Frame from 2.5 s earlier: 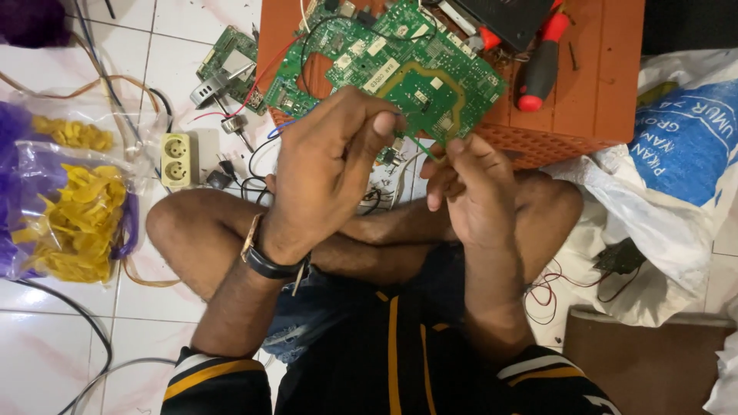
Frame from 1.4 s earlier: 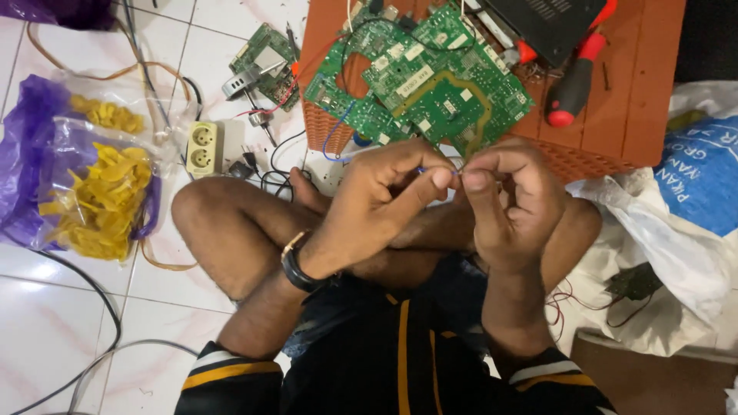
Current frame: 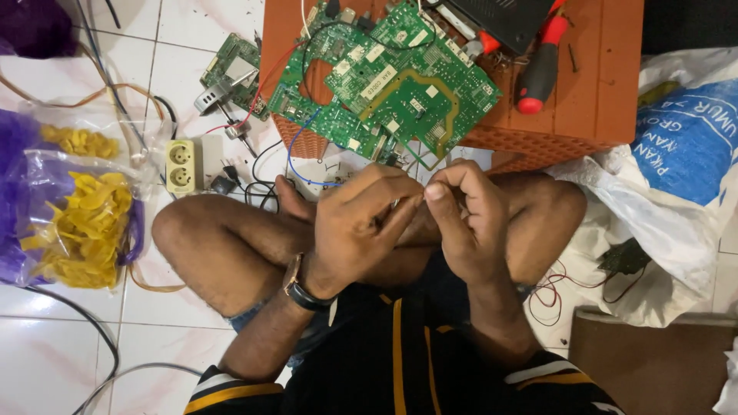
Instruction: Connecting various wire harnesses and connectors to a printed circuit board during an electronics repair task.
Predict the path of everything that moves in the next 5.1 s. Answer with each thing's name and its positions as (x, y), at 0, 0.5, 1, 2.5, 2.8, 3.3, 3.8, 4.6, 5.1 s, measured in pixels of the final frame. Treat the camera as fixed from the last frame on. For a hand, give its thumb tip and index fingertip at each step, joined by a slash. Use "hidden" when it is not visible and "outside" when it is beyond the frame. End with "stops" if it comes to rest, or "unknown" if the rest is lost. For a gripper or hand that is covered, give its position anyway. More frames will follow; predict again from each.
green circuit board with yellow trace: (415, 85) (415, 85) (415, 85) (415, 85) (414, 81) (447, 45) (497, 5) (537, 54) (542, 52)
thin blue wire: (292, 164) (287, 168) (289, 168) (281, 170) (257, 154) (245, 138) (251, 136) (255, 128) (257, 122)
left hand: (420, 192)/(423, 193) (410, 198)/(415, 199) (412, 204)/(415, 204) (394, 208)/(401, 208) (359, 178)/(359, 173) (346, 130)/(344, 126) (369, 120)/(366, 118) (373, 109)/(373, 104) (385, 100)/(387, 90)
right hand: (433, 182)/(427, 197) (430, 193)/(422, 194) (425, 197)/(420, 206) (441, 215)/(431, 230) (432, 167)/(444, 138) (515, 60)/(532, 52) outside (696, 23)/(704, 37) (705, 32)/(702, 43)

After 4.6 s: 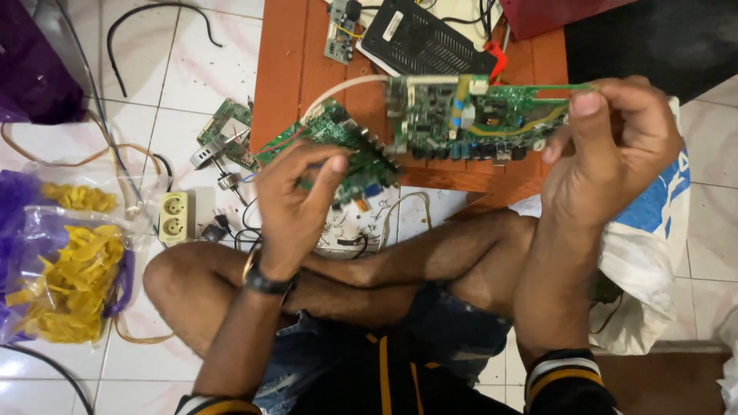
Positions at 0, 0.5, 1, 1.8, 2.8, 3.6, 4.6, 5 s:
green circuit board with yellow trace: (479, 115) (482, 114) (498, 94) (487, 120) (476, 178) (437, 176) stops
thin blue wire: (247, 179) (248, 174) (258, 158) (257, 121) (229, 159) (273, 150) (272, 168) (269, 177)
left hand: (348, 161)/(348, 156) (358, 153)/(359, 145) (366, 153)/(367, 145) (363, 140)/(362, 133) (315, 188)/(314, 186) (369, 193)/(367, 180) (360, 227)/(361, 211) (360, 215)/(353, 204)
right hand: (590, 94)/(599, 103) (599, 100)/(601, 107) (617, 92)/(614, 99) (594, 103)/(605, 97) (572, 183)/(574, 180) (512, 184)/(518, 177) stops

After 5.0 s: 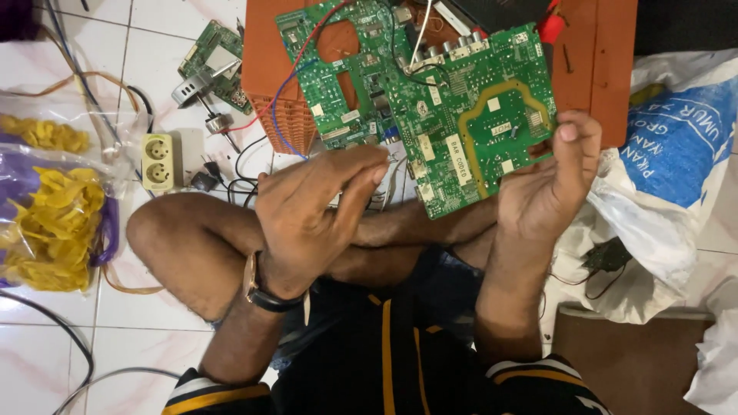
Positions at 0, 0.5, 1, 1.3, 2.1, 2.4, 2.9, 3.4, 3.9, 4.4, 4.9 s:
green circuit board with yellow trace: (475, 120) (469, 118) (460, 110) (459, 109) (458, 111) (454, 104) (454, 98) (454, 102) (451, 104) stops
thin blue wire: (274, 113) (283, 81) (338, 86) (341, 85) (348, 80) (350, 72) (351, 90) (360, 91) (361, 92) (359, 94) (352, 97)
left hand: (382, 165)/(376, 151) (400, 138)/(394, 125) (456, 137)/(457, 124) (456, 127)/(456, 120) (447, 116)/(452, 111) (447, 120)/(451, 114) (448, 123)/(445, 122) (454, 124)/(452, 123) (453, 125)/(451, 127) (449, 126)/(445, 129) (452, 129)/(444, 136)
right hand: (562, 130)/(568, 121) (558, 134)/(565, 123) (544, 133)/(549, 122) (541, 128)/(542, 115) (541, 131)/(545, 128) (526, 140)/(538, 128) (523, 144)/(536, 133) (525, 146)/(537, 134) (520, 143)/(535, 133) (517, 145)/(532, 138) (514, 146)/(528, 139)

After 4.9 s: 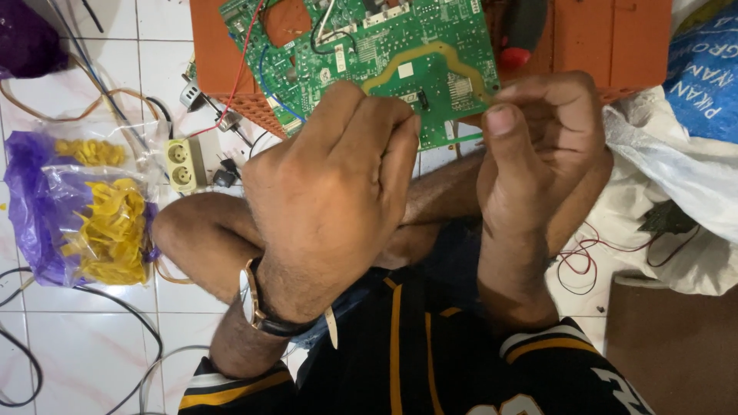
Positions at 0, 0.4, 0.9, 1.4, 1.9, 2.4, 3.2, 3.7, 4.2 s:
green circuit board with yellow trace: (408, 73) (406, 78) (400, 61) (387, 60) (361, 59) (363, 54) (364, 60) (371, 47) (353, 58)
thin blue wire: (270, 92) (268, 93) (258, 92) (267, 79) (260, 80) (260, 81) (259, 75) (268, 69) (255, 75)
left hand: (405, 107)/(394, 118) (409, 113)/(401, 115) (407, 119)/(403, 98) (408, 131)/(403, 96) (394, 123)/(389, 101) (391, 124)/(383, 108) (392, 130)/(383, 107) (382, 134)/(375, 108) (367, 131)/(362, 110)
right hand: (498, 113)/(519, 99) (491, 120)/(512, 101) (477, 95)/(495, 82) (459, 91)/(477, 72) (442, 84)/(432, 56) (433, 90)/(409, 77) (432, 104)/(417, 84) (450, 82)/(430, 61) (436, 87)/(425, 67)

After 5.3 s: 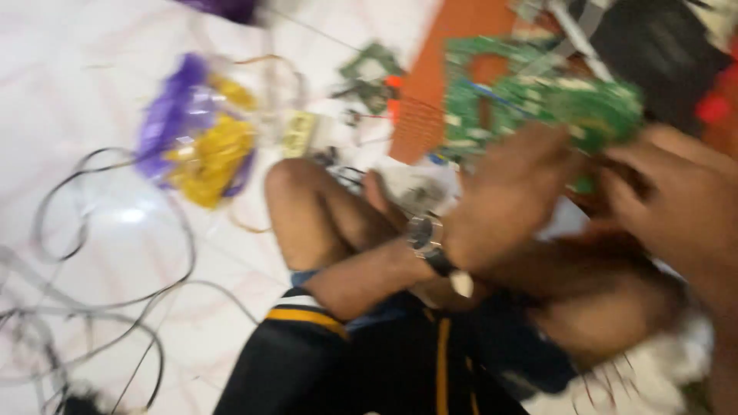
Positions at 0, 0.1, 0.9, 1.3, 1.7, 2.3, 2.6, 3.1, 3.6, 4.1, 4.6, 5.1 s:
green circuit board with yellow trace: (577, 121) (590, 125) (568, 141) (567, 142) (571, 145) (579, 140) (581, 143) (578, 142) (576, 139) (584, 129) (585, 133) (581, 141)
thin blue wire: (503, 101) (512, 100) (512, 122) (512, 124) (512, 135) (517, 134) (520, 133) (517, 132) (516, 127) (516, 114) (525, 112) (531, 123)
left hand: (565, 180)/(585, 160) (576, 181)/(596, 163) (570, 187)/(585, 176) (574, 195)/(586, 183) (565, 227)/(592, 199) (568, 217)/(587, 198) (568, 220)/(594, 199) (564, 215)/(585, 200) (563, 216)/(582, 200) (573, 209)/(586, 183) (565, 213)/(587, 197) (577, 218)/(597, 196)
right hand: (615, 183)/(611, 154) (624, 184)/(624, 161) (607, 196)/(608, 178) (602, 188)/(618, 180) (594, 191)/(613, 187) (607, 198)/(613, 188) (617, 197)/(618, 170) (610, 204)/(606, 189) (608, 201)/(608, 181) (624, 189)/(613, 171) (608, 211)/(609, 179) (646, 187)/(621, 195)

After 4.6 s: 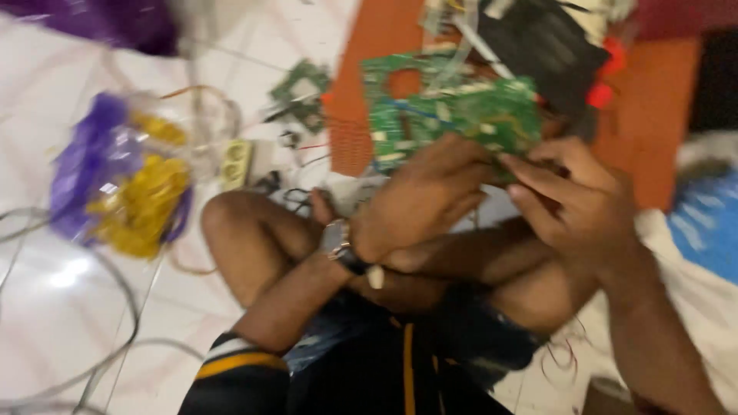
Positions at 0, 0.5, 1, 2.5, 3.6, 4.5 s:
left hand: (478, 197)/(492, 179) (488, 200)/(499, 177) (508, 168)/(496, 156) (496, 143)/(481, 150) (474, 154)/(482, 141) (474, 167)/(479, 152)
right hand: (518, 188)/(512, 160) (545, 162)/(529, 173) (529, 172)/(510, 179) (531, 157)/(518, 160) (526, 195)/(514, 179) (515, 171)/(511, 154)

